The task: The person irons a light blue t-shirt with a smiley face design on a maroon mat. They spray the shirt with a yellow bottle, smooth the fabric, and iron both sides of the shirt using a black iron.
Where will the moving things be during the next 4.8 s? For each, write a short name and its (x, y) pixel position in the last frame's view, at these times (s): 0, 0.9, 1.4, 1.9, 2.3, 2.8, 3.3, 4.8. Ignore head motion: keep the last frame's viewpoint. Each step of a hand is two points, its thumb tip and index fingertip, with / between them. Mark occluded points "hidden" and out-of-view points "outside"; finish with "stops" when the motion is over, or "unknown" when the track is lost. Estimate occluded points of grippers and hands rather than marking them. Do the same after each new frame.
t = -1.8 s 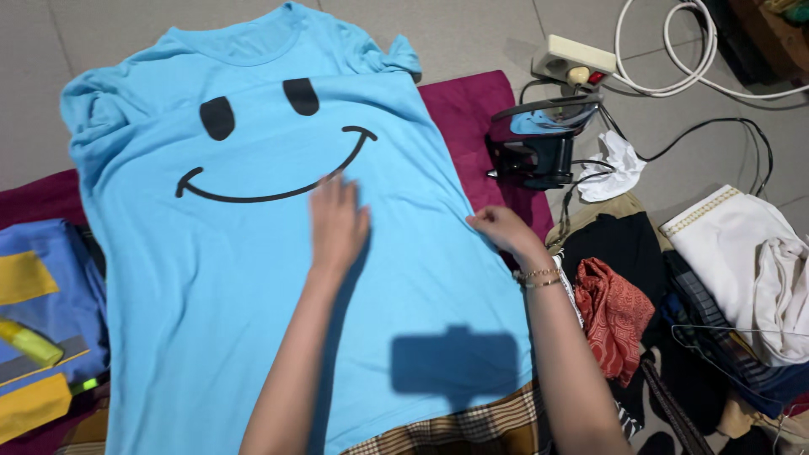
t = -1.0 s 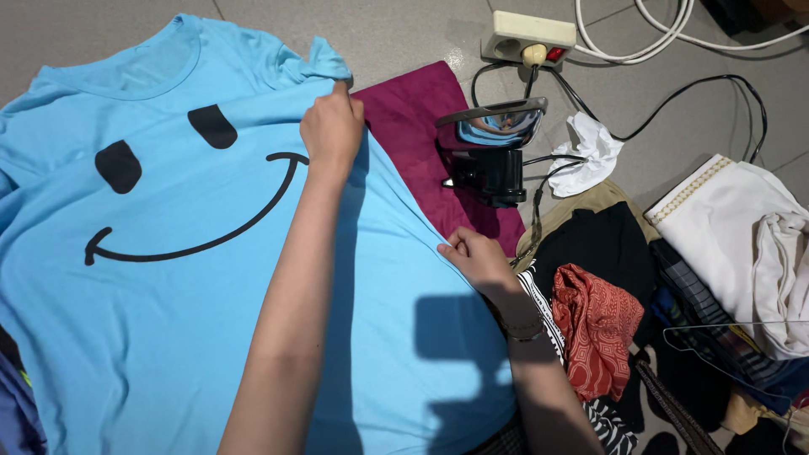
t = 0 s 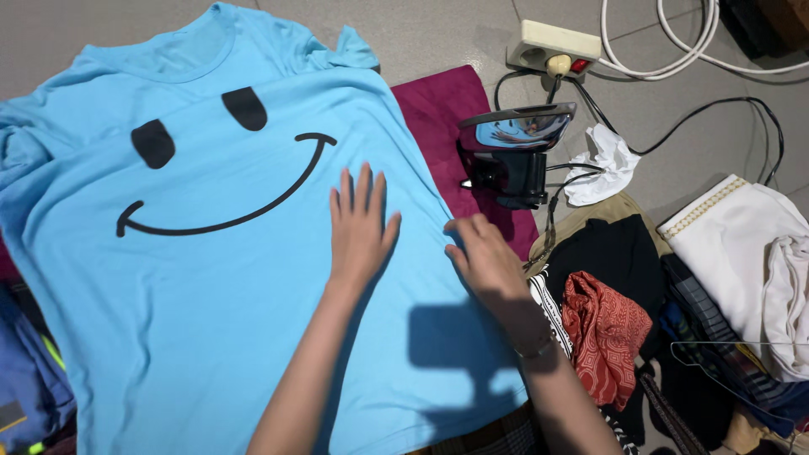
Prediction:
yellow spray bottle: outside outside outside outside (51, 348) (161, 325) hidden (22, 412)
left hand: (394, 216)/(379, 176) (142, 357)/(128, 336) (34, 408)/(4, 395) outside outside outside (78, 405)/(57, 381) (36, 417)/outside
right hand: (449, 250)/(456, 229) (243, 341)/(235, 305) (147, 366)/(145, 344) outside/(11, 391) (49, 367)/(66, 338) (141, 306)/(182, 336) (243, 267)/(269, 301) (105, 401)/(114, 391)

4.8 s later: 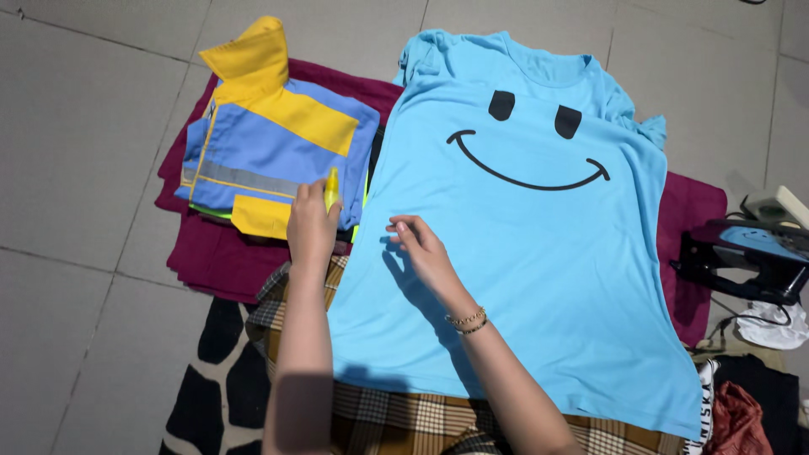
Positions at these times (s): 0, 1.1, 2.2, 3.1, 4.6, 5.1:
yellow spray bottle: (331, 193) (312, 185) stops
black iron: (746, 257) (746, 257) (725, 242) (625, 227) (639, 247) (618, 223)
left hand: (337, 203)/(323, 178) (573, 283)/(579, 259) (619, 276)/(620, 258) (530, 244)/(526, 210) stops
right hand: (401, 225)/(390, 223) (676, 300)/(661, 296) (737, 266)/(733, 270) (648, 206)/(653, 223) (659, 220)/(664, 242) (638, 198)/(648, 220)

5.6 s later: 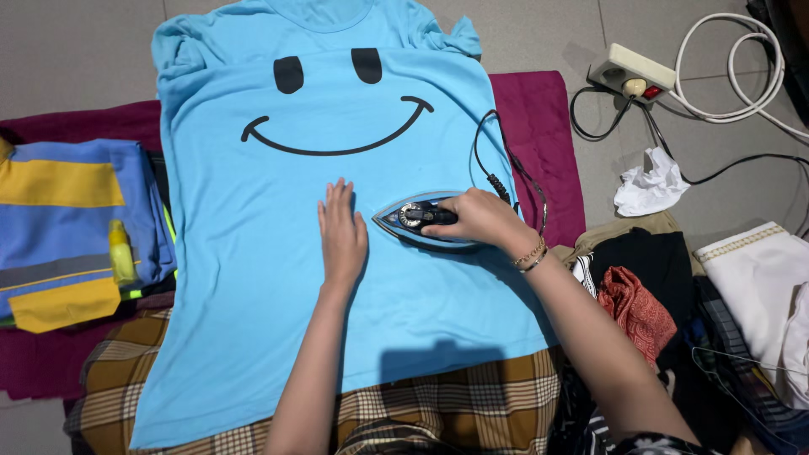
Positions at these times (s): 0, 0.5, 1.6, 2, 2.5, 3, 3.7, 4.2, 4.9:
black iron: (432, 221) (422, 216) (408, 177) (395, 215) (386, 193) (380, 157) (372, 158) (373, 233) (371, 240)
left hand: (356, 216)/(347, 185) (335, 236)/(322, 209) (338, 238)/(322, 209) (320, 223)/(301, 191) (289, 241)/(271, 205) (281, 235)/(260, 202) (279, 239)/(254, 211) stops
right hand: (424, 234)/(441, 213) (406, 216)/(426, 207) (397, 150)/(425, 174) (379, 213)/(407, 209) (367, 182)/(397, 192) (365, 127)/(394, 151) (357, 127)/(390, 151) (364, 237)/(390, 220) (363, 251)/(396, 239)

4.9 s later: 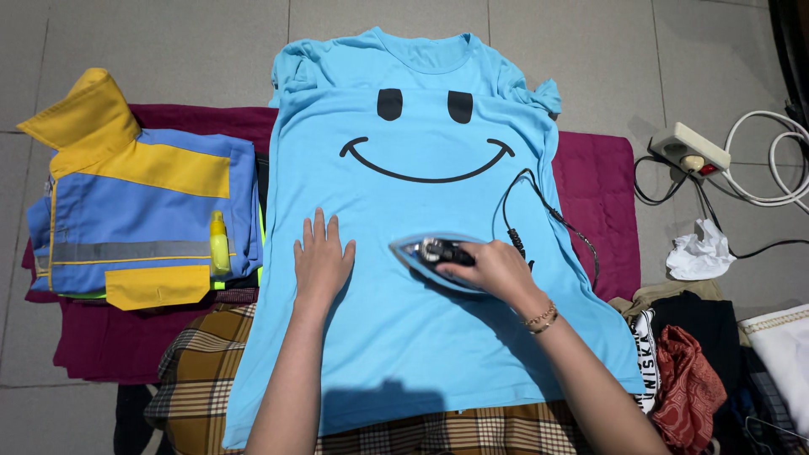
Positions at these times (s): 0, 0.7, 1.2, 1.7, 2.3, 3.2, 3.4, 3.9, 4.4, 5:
black iron: (445, 262) (431, 271) (428, 258) (426, 231) (418, 228) (401, 214) (387, 255) (381, 210) (360, 225) (347, 241)
left hand: (351, 244)/(332, 217) (349, 241)/(332, 216) (349, 241)/(329, 211) (306, 263)/(281, 233) (294, 260)/(269, 231) (288, 264)/(253, 231) (291, 265)/(250, 228) (294, 266)/(243, 229) (296, 271)/(233, 228) (269, 275)/(228, 229)
right hand: (439, 270)/(466, 265) (427, 282)/(444, 267) (416, 261)/(445, 259) (413, 204)/(441, 225) (405, 204)/(436, 218) (381, 197)/(414, 209) (377, 265)/(402, 254) (359, 192)/(394, 208) (342, 217)/(378, 216) (333, 244)/(367, 231)

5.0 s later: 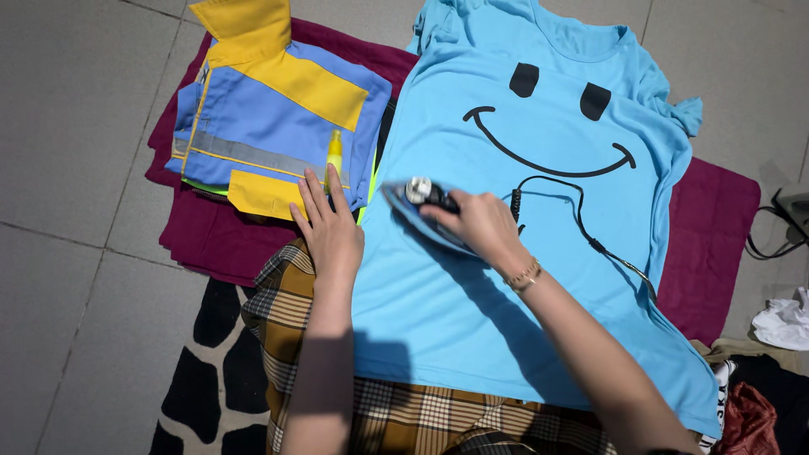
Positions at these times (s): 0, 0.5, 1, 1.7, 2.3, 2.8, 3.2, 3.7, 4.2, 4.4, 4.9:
black iron: (436, 215) (434, 223) (444, 189) (498, 209) (543, 230) (500, 227) (493, 215) (474, 149) (443, 173) (435, 135) (431, 150)
left hand: (345, 222)/(327, 167) (345, 220)/(329, 165) (368, 222)/(331, 167) (374, 216)/(343, 167) (415, 237)/(405, 179) (416, 221)/(405, 170) (394, 188)/(372, 140) (394, 185)/(370, 139) stops
right hand: (424, 213)/(456, 210) (425, 231)/(459, 229) (428, 169)/(457, 184) (491, 179)/(510, 207) (544, 201)/(561, 231) (492, 210)/(514, 224) (485, 190)/(501, 213) (472, 117)/(486, 147) (439, 145)/(456, 167) (429, 105)/(445, 132) (424, 120)/(440, 143)

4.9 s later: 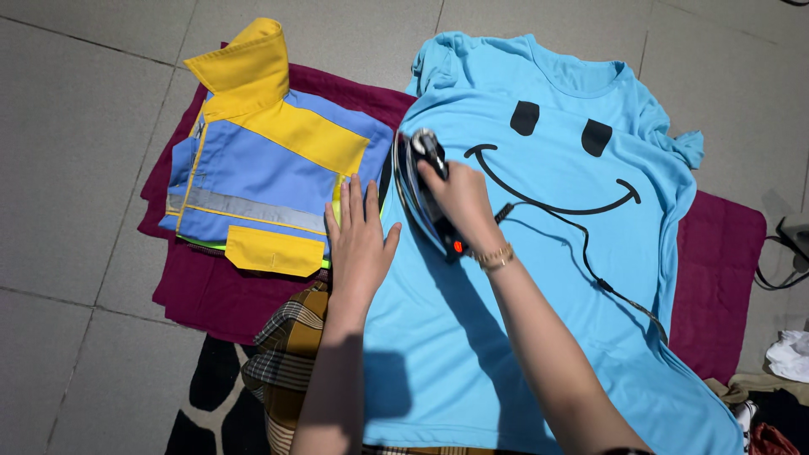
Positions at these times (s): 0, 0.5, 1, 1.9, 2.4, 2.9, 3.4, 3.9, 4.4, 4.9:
black iron: (429, 192) (440, 232) (430, 195) (444, 223) (469, 181) (451, 271) (440, 287) (450, 238) (494, 268) (480, 304)
left hand: (397, 224)/(368, 182) (394, 220)/(370, 181) (388, 219)/(370, 181) (390, 219)/(372, 181) (391, 222)/(374, 184) (382, 219)/(369, 183) (377, 225)/(369, 190) (385, 231)/(380, 197) (393, 236)/(389, 202) (401, 243)/(400, 210)
right hand: (420, 164)/(437, 184) (432, 213)/(450, 234) (421, 170)/(439, 189) (434, 211)/(459, 222) (462, 153)/(486, 178) (442, 269)/(470, 269) (428, 292)/(454, 286) (438, 220)/(463, 237) (490, 248)/(514, 261) (474, 308)/(497, 306)

